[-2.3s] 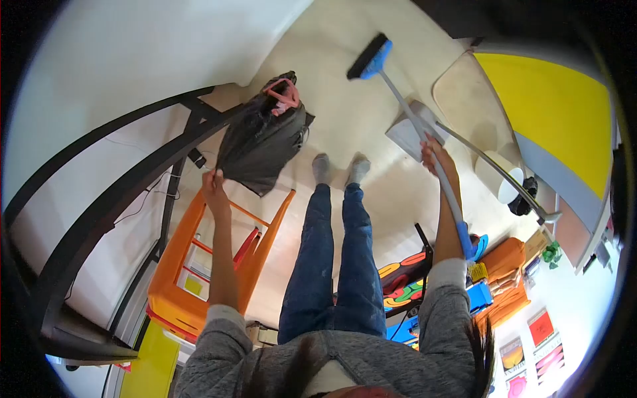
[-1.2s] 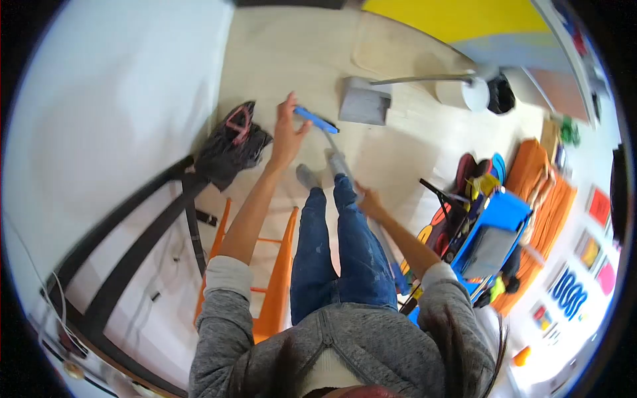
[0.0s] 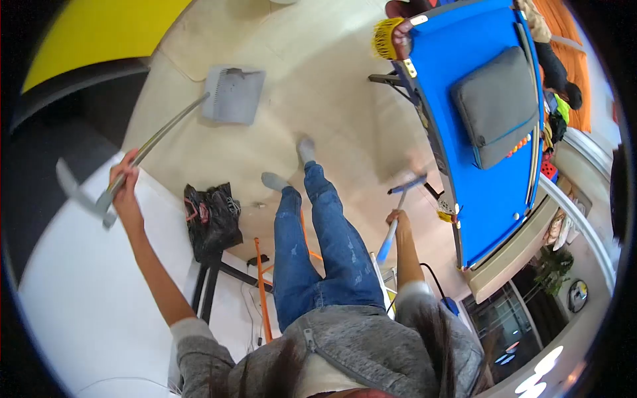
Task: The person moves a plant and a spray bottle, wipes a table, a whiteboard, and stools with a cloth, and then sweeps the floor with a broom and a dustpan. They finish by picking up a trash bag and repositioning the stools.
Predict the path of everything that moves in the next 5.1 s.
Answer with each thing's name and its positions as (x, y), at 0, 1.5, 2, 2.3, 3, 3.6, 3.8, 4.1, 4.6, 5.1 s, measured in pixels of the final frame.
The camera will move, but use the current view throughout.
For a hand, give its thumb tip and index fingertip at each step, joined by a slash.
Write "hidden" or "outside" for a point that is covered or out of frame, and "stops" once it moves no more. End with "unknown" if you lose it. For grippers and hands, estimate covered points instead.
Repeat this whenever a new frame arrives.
blue broom with gray handle: (400, 207) (284, 166) (343, 114) (335, 51) (293, 97) (225, 149) (266, 135) (202, 136) (277, 71) (305, 182)
gray long-handled dustpan: (232, 96) (219, 170) (229, 166) (239, 168) (271, 176) (287, 180) (285, 180) (277, 178) (266, 160) (262, 152)
left hand: (136, 168)/(132, 169) (169, 295)/(167, 299) (183, 301)/(181, 305) (215, 312)/(214, 315) (264, 316)/(261, 320) (290, 317)/(290, 323) (289, 320)/(290, 325) (284, 315)/(285, 320) (254, 283)/(253, 287) (241, 251)/(236, 253)
right hand: (397, 207)/(396, 207) (289, 173)/(290, 174) (347, 113)/(344, 129) (327, 61)/(330, 66) (312, 115)/(300, 94) (246, 134)/(231, 144) (295, 112)/(273, 127) (229, 117)/(214, 128) (321, 80)/(292, 68) (330, 197)/(312, 178)

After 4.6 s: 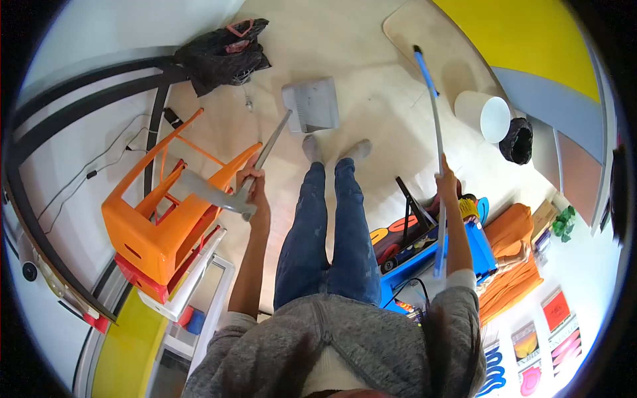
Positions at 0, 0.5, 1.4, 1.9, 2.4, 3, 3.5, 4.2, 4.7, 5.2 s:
blue broom with gray handle: (439, 139) (337, 168) (390, 177) (415, 181) (358, 99) (370, 93) (372, 182) (336, 202) (330, 195) (407, 116)
gray long-handled dustpan: (311, 105) (332, 106) (305, 119) (305, 123) (283, 161) (267, 183) (258, 193) (240, 225) (248, 226) (274, 181)
left hand: (263, 173)/(258, 174) (301, 144)/(300, 140) (262, 161)/(260, 160) (255, 191)/(252, 192) (264, 245)/(261, 248) (266, 260)/(264, 262) (267, 257)/(265, 260) (246, 266)/(246, 261) (249, 262)/(246, 260) (262, 236)/(261, 236)
right hand: (436, 174)/(443, 152) (340, 198)/(350, 177) (379, 178)/(373, 181) (410, 194)/(408, 189) (343, 129)/(349, 109) (353, 128)/(345, 105) (368, 224)/(356, 204) (320, 252)/(320, 233) (314, 243)/(313, 226) (387, 138)/(388, 131)

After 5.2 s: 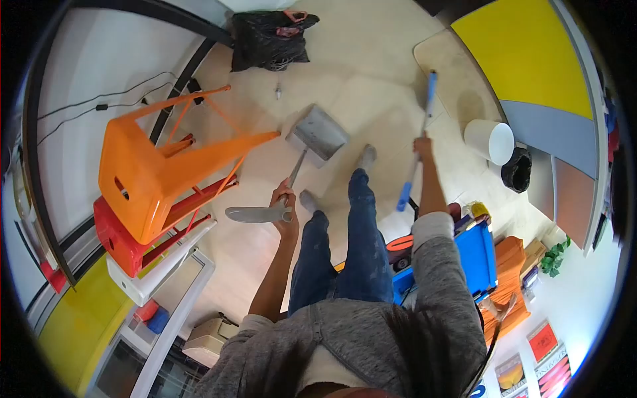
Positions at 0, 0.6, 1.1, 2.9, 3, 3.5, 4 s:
blue broom with gray handle: (423, 132) (407, 133) (430, 142) (378, 25) stops
gray long-handled dustpan: (317, 136) (360, 94) (397, 59) (368, 99) (368, 99) hidden hidden
orange stool: (159, 167) (159, 167) (159, 167) (159, 167) (159, 167) (158, 156) (171, 144)
left hand: (292, 192)/(291, 190) (326, 146)/(326, 143) (375, 79)/(366, 79) (245, 248)/(238, 244) (226, 251)/(220, 246) (153, 277)/(150, 277) (125, 274)/(123, 272)
right hand: (414, 135)/(415, 130) (413, 140)/(421, 125) (471, 144)/(470, 145) (371, 162)/(359, 151) (289, 183)/(277, 174) (151, 165)/(161, 149) (159, 141)/(164, 120)

